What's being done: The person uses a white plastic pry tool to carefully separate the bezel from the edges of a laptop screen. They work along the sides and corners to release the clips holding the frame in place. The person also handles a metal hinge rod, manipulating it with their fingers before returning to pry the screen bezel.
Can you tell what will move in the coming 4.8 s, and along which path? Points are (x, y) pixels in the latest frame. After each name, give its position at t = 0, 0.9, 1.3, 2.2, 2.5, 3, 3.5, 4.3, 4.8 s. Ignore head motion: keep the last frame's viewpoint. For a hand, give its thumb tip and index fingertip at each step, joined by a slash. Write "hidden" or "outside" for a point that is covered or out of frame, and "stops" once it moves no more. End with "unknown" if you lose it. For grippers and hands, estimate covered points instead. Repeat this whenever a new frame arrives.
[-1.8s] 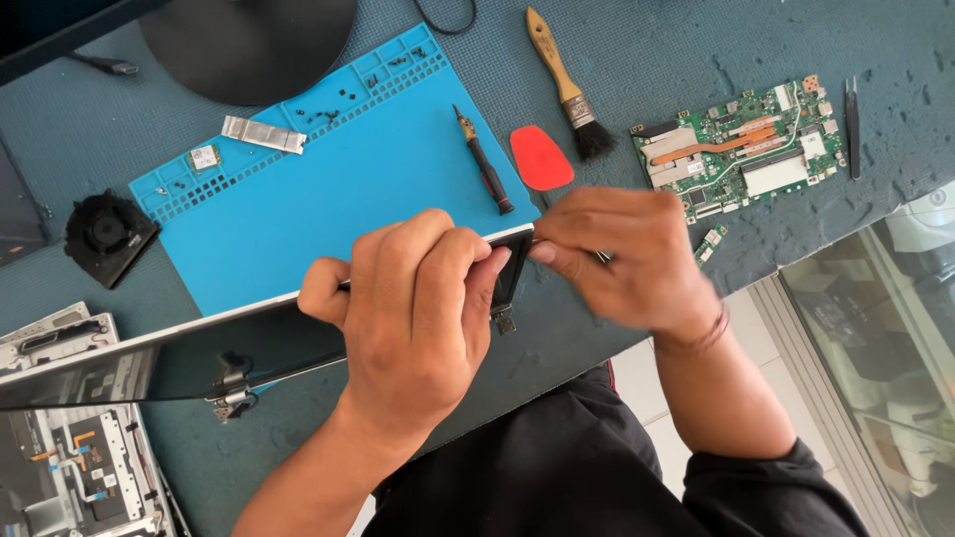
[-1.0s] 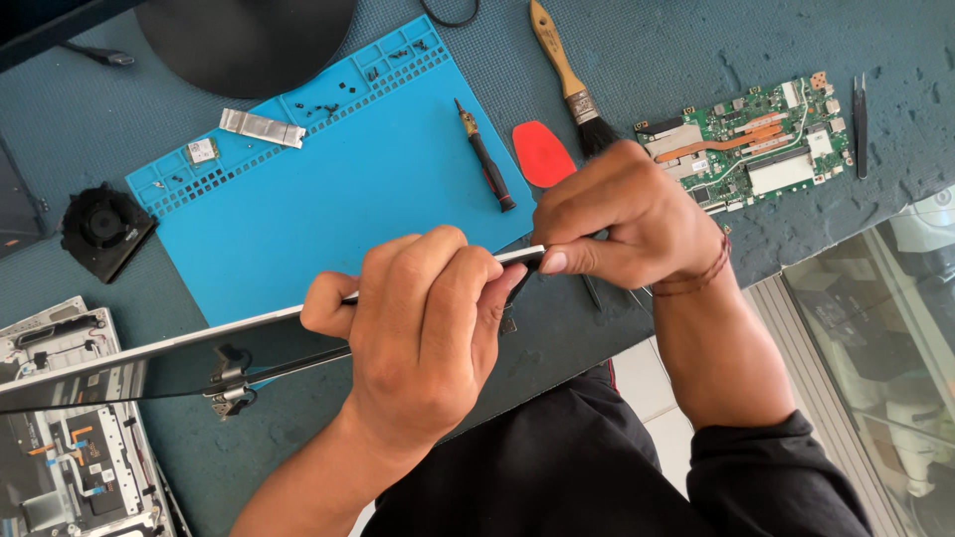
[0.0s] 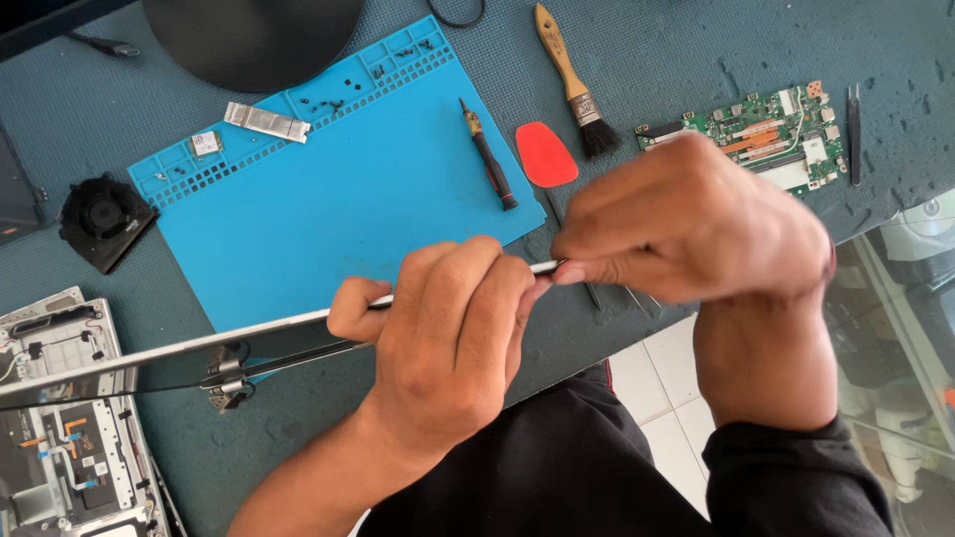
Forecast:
laptop screen assembly with black bezel: (266, 345) (263, 352) (291, 311) (280, 293) (311, 279) (385, 352) (377, 358) (365, 365) (365, 365)
black-handled pry tool with pale curved blade: (585, 260) (615, 266) (583, 238) (552, 252) (557, 250) (547, 233) (535, 244) (415, 281) (404, 284)
left hand: (528, 272)/(513, 285) (536, 276)/(517, 275) (498, 209)/(500, 211) (425, 212)/(415, 189) (360, 183)/(363, 183) (370, 235)/(374, 254) (354, 272)/(359, 254) (322, 278)/(324, 298) (315, 288)/(320, 303)
right hand: (559, 277)/(575, 263) (577, 275)/(567, 244) (534, 229)/(557, 228) (505, 253)/(513, 235) (516, 240)/(543, 258) (514, 234)/(527, 238) (507, 233)/(515, 238) (394, 282)/(395, 267) (382, 278)/(386, 271)

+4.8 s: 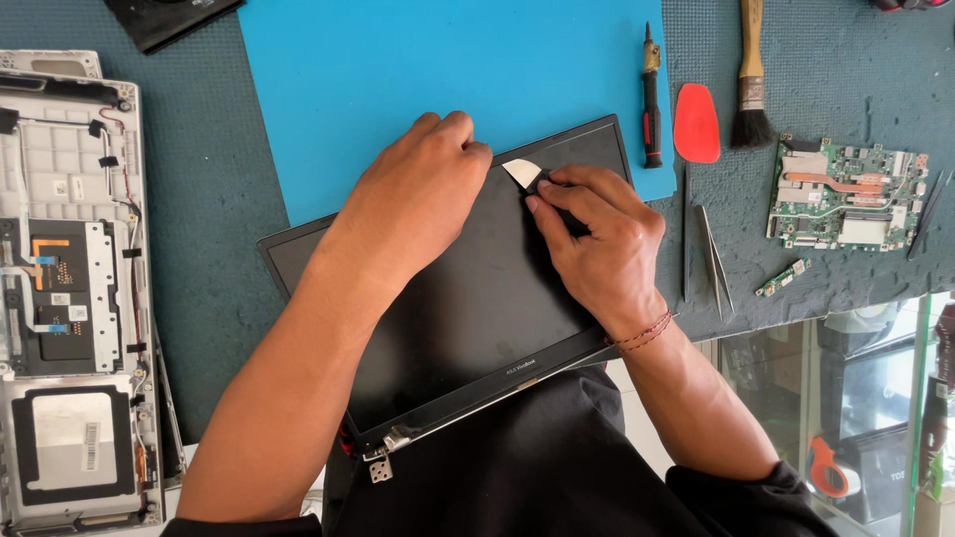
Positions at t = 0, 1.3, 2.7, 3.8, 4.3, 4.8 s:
black-handled pry tool with pale curved blade: (558, 207) (539, 202) (511, 210) (509, 223) stops
left hand: (438, 175)/(444, 196) (425, 186)/(448, 188) (407, 188)/(421, 198) (402, 190)/(411, 210) (400, 187)/(411, 204) (391, 192)/(405, 203)
right hand: (533, 192)/(542, 186) (519, 189)/(525, 191) (493, 192)/(502, 207) (488, 208)/(493, 211) (485, 210)/(492, 211) (484, 214)/(492, 214)

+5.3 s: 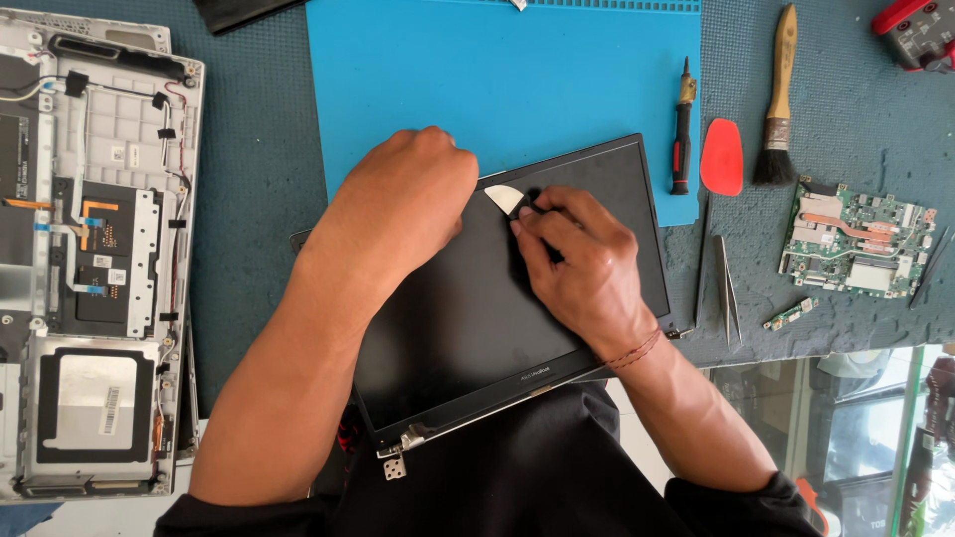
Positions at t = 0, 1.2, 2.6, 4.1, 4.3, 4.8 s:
black-handled pry tool with pale curved blade: (534, 230) (546, 201) (524, 225) (490, 235) (495, 232) (486, 229)
left hand: (420, 203)/(432, 205) (422, 201)/(440, 210) (437, 197)/(444, 208) (394, 213)/(395, 210) (395, 206)/(395, 210) (412, 213)/(396, 205)
right hand: (521, 216)/(524, 217) (531, 205)/(516, 200) (503, 221)/(479, 202) (479, 235)/(451, 216) (482, 231)/(456, 212) (484, 225)/(445, 212)

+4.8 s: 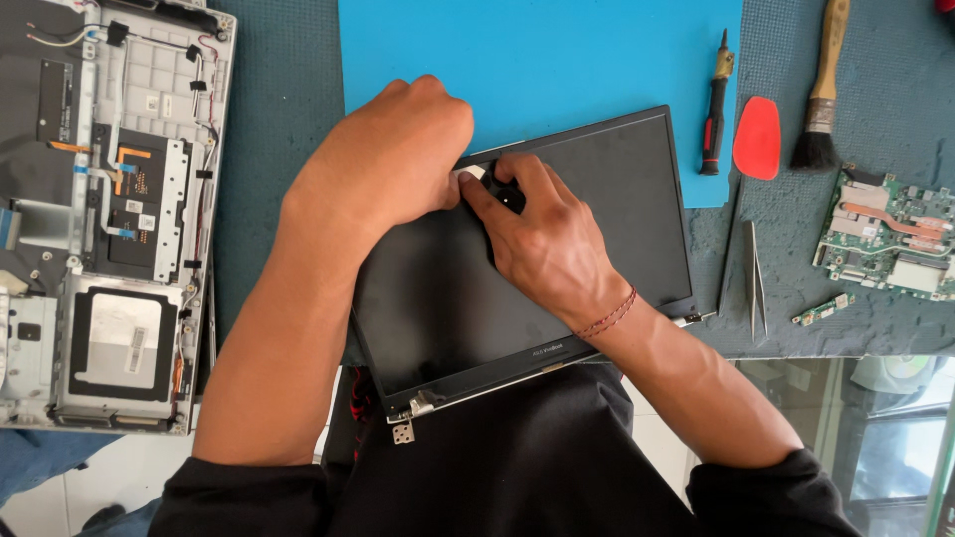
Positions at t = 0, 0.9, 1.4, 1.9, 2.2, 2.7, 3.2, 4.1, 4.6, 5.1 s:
laptop screen assembly with black bezel: (509, 257) (514, 260) (514, 263) (505, 263) (502, 264) (500, 263) (497, 264) (498, 263) (494, 268) (482, 278)
black-handled pry tool with pale curved blade: (506, 194) (490, 192) (486, 201) (460, 201) (449, 205) (413, 215) (387, 222) (376, 235) (398, 251) (371, 264)
left hand: (432, 176)/(417, 167) (404, 176)/(417, 191) (371, 202)/(348, 180) (365, 199)/(347, 185) (365, 199)/(346, 182) (341, 207)/(342, 179) (323, 231)/(328, 184) (299, 243)/(308, 197) (303, 241)/(299, 218) (284, 237)/(291, 221)
right hand: (504, 190)/(465, 174) (489, 194)/(450, 182) (480, 193)/(450, 187) (457, 196)/(418, 189) (448, 198)/(408, 191) (426, 212)/(373, 200) (386, 217)/(343, 207) (387, 221)/(337, 236) (380, 246)/(369, 224) (350, 255)/(340, 242)

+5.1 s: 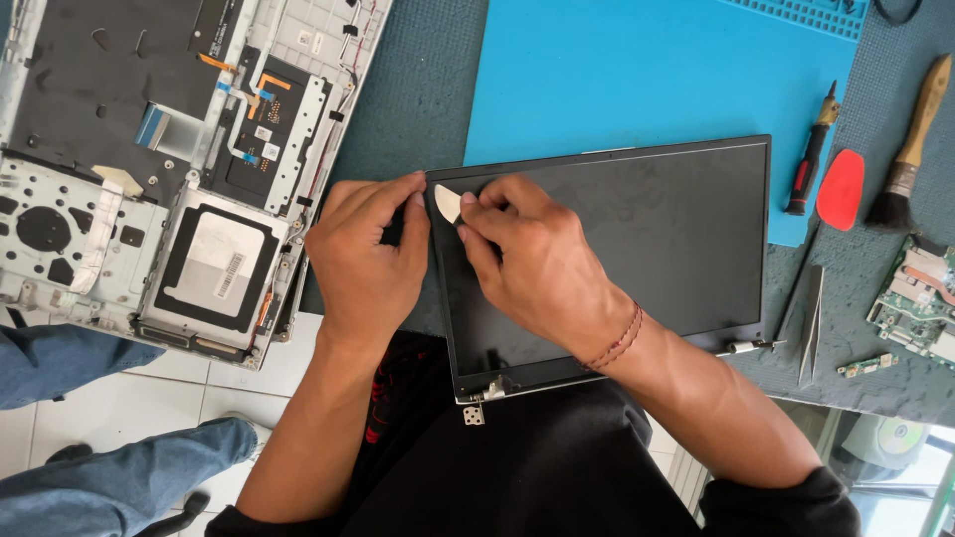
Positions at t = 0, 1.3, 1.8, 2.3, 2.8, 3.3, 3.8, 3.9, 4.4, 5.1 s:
laptop screen assembly with black bezel: (603, 265) (604, 264) (606, 263) (608, 266) (614, 270) (616, 272) (635, 273) (637, 274) (639, 272) (627, 262)
black-handled pry tool with pale curved blade: (485, 234) (493, 229) (500, 267) (506, 308) (516, 350) (524, 369) (577, 299) (609, 264) (623, 96) (622, 88)
left hand: (411, 191)/(425, 176) (415, 183)/(427, 174) (417, 185)/(430, 172) (417, 186)/(431, 169) (415, 187)/(433, 171) (416, 189)/(436, 171) (466, 204)/(456, 165) (457, 210)/(442, 189) (458, 190)/(451, 208) (480, 180)/(453, 191)
right hand: (467, 221)/(460, 207) (474, 231)/(477, 228) (478, 271)/(491, 265) (484, 311)/(495, 306) (494, 356)/(512, 352) (498, 382)/(508, 375) (561, 310)/(554, 286) (590, 272)/(588, 239) (600, 108)/(596, 64) (535, 150)/(539, 152)

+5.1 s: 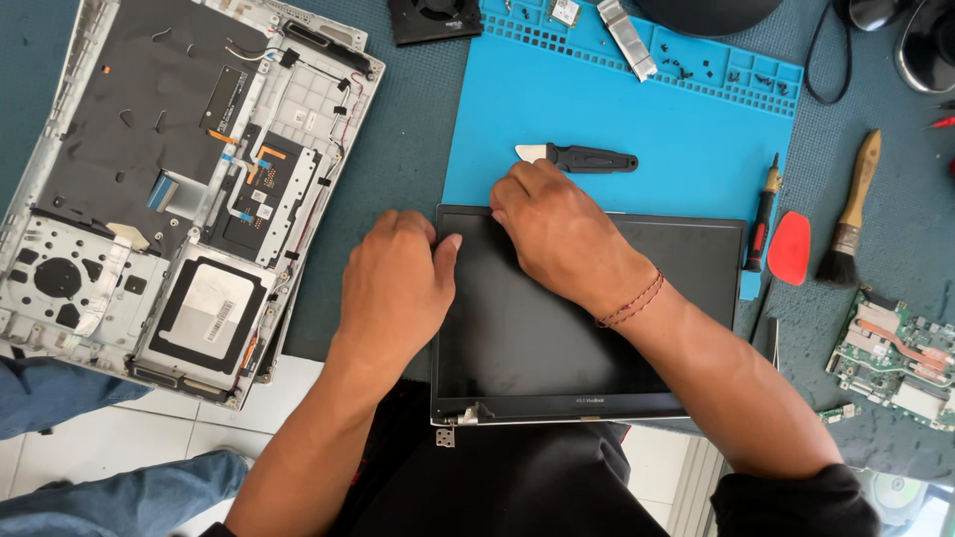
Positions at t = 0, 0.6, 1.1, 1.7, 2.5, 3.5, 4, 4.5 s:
laptop screen assembly with black bezel: (582, 313) (578, 314) (575, 316) (599, 339) (611, 302) (660, 319) (622, 317) (625, 326)
black-handled pry tool with pale curved blade: (577, 158) (577, 158) (577, 158) (577, 158) (638, 115) (770, 339) (725, 362) (748, 363)
left hand: (450, 238)/(427, 246) (451, 242)/(430, 245) (453, 239)/(429, 218) (480, 233)/(462, 215) (474, 173)/(484, 167) (732, 170)/(698, 106) (734, 248)/(715, 185) (725, 253)/(707, 197)
right hand: (501, 211)/(506, 213) (491, 212)/(496, 212) (504, 223)/(502, 205) (519, 229)/(520, 225) (632, 135)/(628, 129) (728, 316)/(748, 350) (692, 355)/(693, 375) (721, 370)/(730, 380)

